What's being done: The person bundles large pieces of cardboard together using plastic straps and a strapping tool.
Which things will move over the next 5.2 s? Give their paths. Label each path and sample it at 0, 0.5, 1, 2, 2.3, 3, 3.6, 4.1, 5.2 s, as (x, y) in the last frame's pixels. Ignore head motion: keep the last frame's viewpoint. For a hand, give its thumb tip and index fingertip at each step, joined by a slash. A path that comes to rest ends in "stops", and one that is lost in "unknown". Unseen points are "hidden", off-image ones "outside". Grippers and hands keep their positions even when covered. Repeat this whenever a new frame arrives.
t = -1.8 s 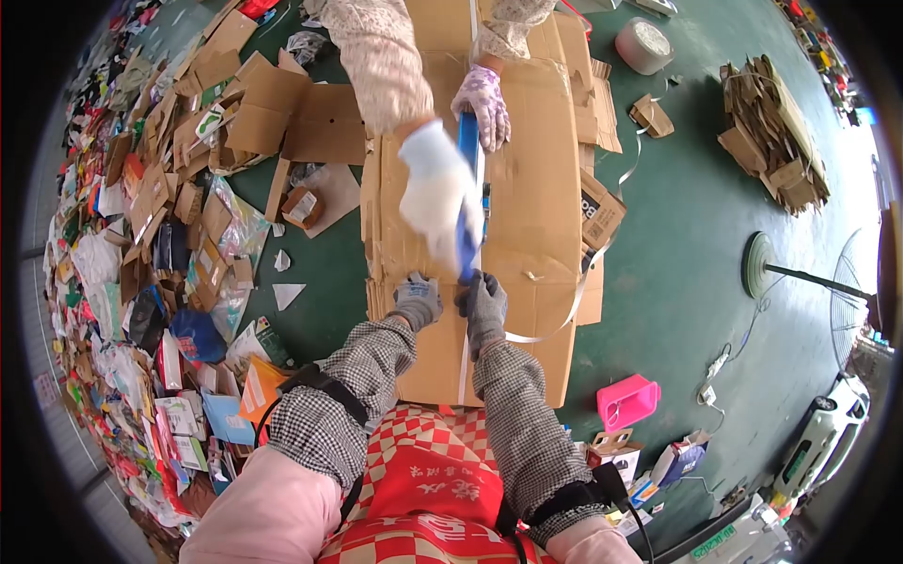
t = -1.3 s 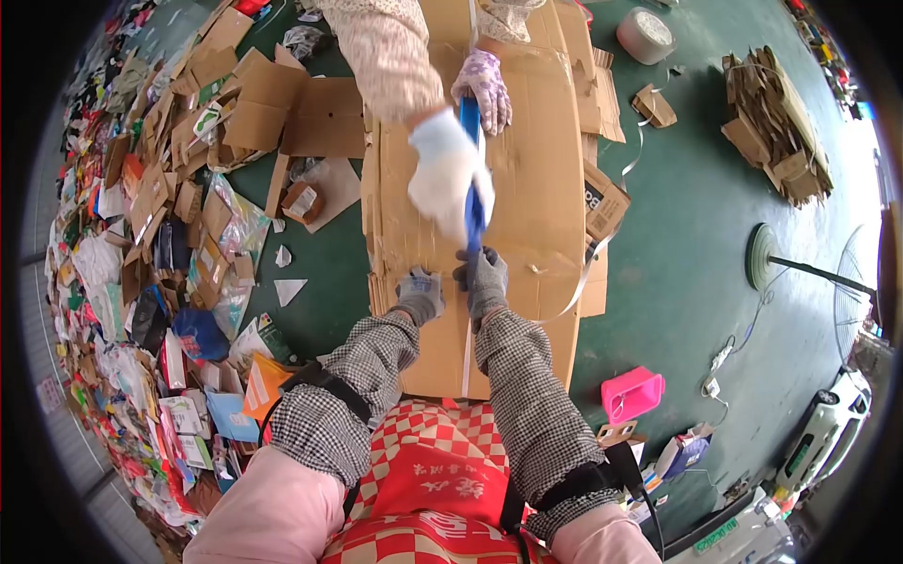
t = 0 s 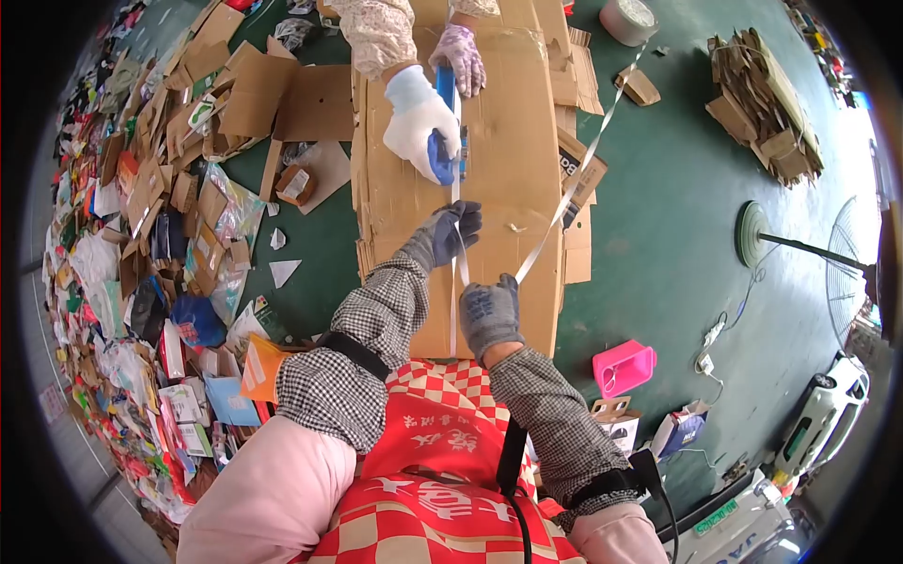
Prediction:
white plastic strap: (463, 261) (486, 248) (462, 301) (447, 277) (451, 264) (452, 270) (452, 273) (462, 248) (457, 225)
left hand: (461, 205)/(474, 209) (444, 217)/(459, 220) (448, 211)/(463, 215) (445, 225)/(459, 230) (426, 233)/(424, 230) (427, 234)/(414, 224) stops
right hand: (470, 304)/(477, 305) (531, 255)/(536, 249) (484, 332)/(498, 337) (442, 294)/(436, 303) (448, 300)/(441, 312) (448, 303)/(439, 317) (446, 305)/(438, 315) (452, 287)/(447, 301) (450, 249)/(442, 265)

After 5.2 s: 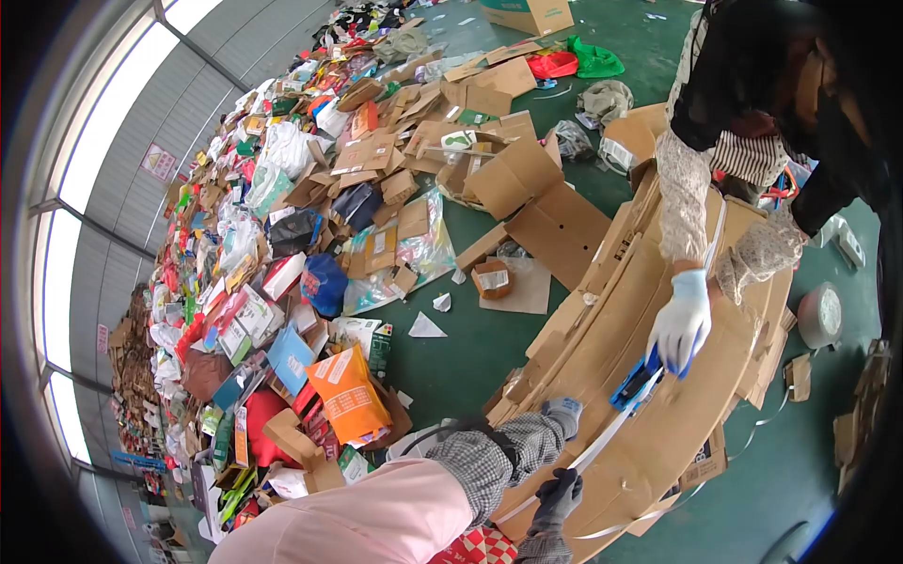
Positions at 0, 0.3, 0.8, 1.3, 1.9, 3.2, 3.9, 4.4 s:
white plastic strap: (595, 447) (601, 441) (610, 432) (611, 428) stops
left hand: (566, 434)/(568, 420) (567, 434)/(569, 419) (567, 435)/(568, 420) (567, 436)/(568, 420) (575, 431)/(571, 423) (623, 419)/(621, 373) stops
right hand: (578, 470)/(562, 475) (584, 461)/(567, 466) (593, 452)/(577, 455) (599, 446)/(584, 450) (597, 442)/(580, 443) (706, 305)/(728, 294) stops

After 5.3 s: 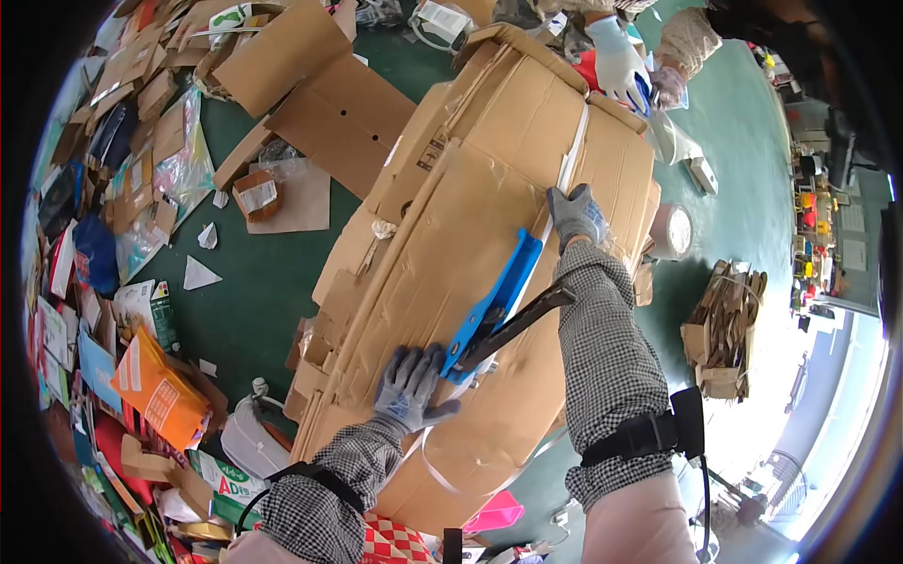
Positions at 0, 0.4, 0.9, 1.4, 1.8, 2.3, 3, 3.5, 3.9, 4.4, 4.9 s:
white plastic strap: (552, 221) (548, 229) (565, 251) stops
right hand: (553, 192)/(578, 196) (556, 189)/(579, 190) (566, 279)/(598, 261) unknown

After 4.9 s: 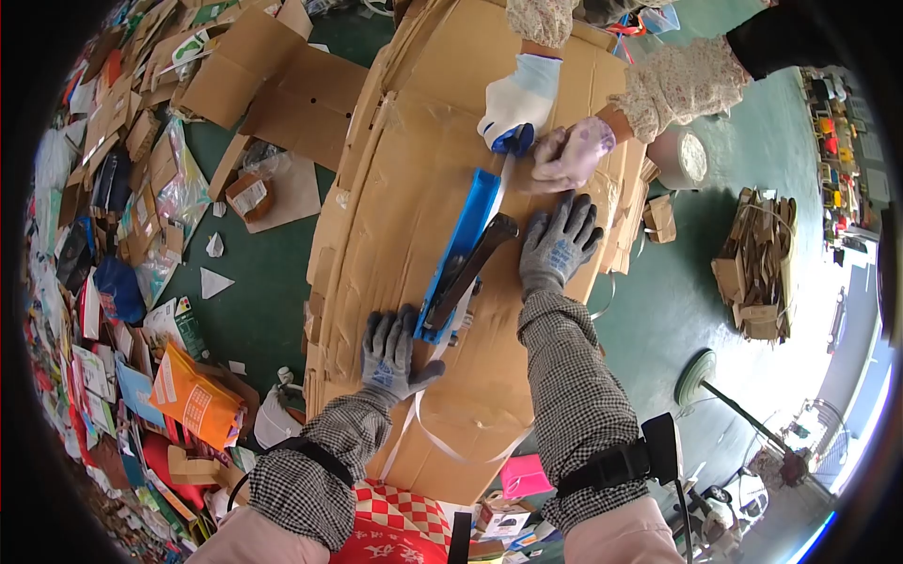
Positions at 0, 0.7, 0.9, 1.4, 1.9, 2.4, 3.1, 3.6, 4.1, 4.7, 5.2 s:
white plastic strap: (504, 183) (504, 183) (502, 159) (499, 159) (502, 154) (502, 148) (501, 209) (514, 197) (519, 199) (525, 199) (523, 211)
right hand: (543, 216)/(573, 191) (517, 191)/(537, 175) (493, 163)/(511, 172) (497, 161)/(504, 166) (503, 168)/(502, 166) (496, 150)/(507, 166) (511, 148)/(506, 160) (519, 154)/(522, 154) (528, 155)/(522, 149) (531, 158)/(526, 153) (535, 164)/(538, 152)

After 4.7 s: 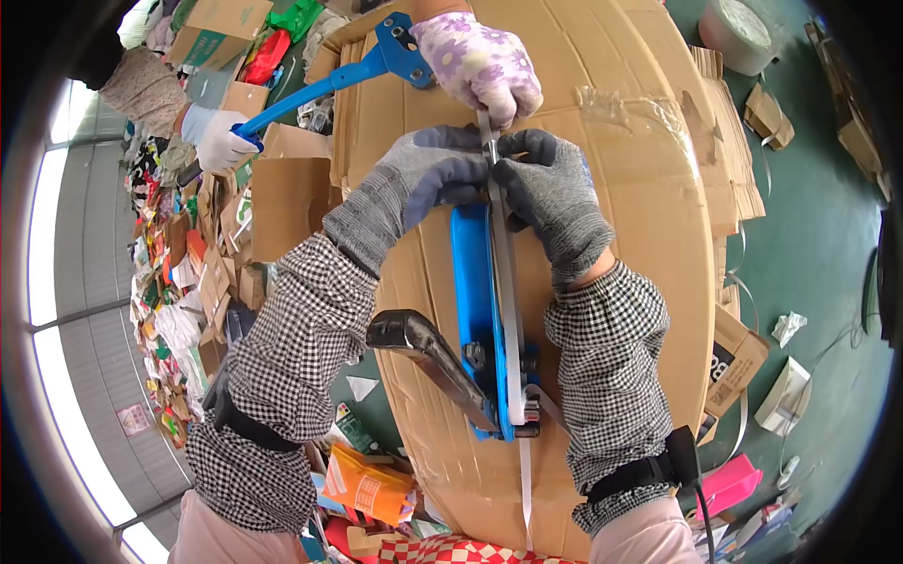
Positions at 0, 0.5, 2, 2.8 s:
white plastic strap: (499, 233) (506, 252) stops
left hand: (483, 159)/(481, 145) (481, 169)/(493, 160) (434, 223)/(444, 227) (437, 226)/(444, 219)

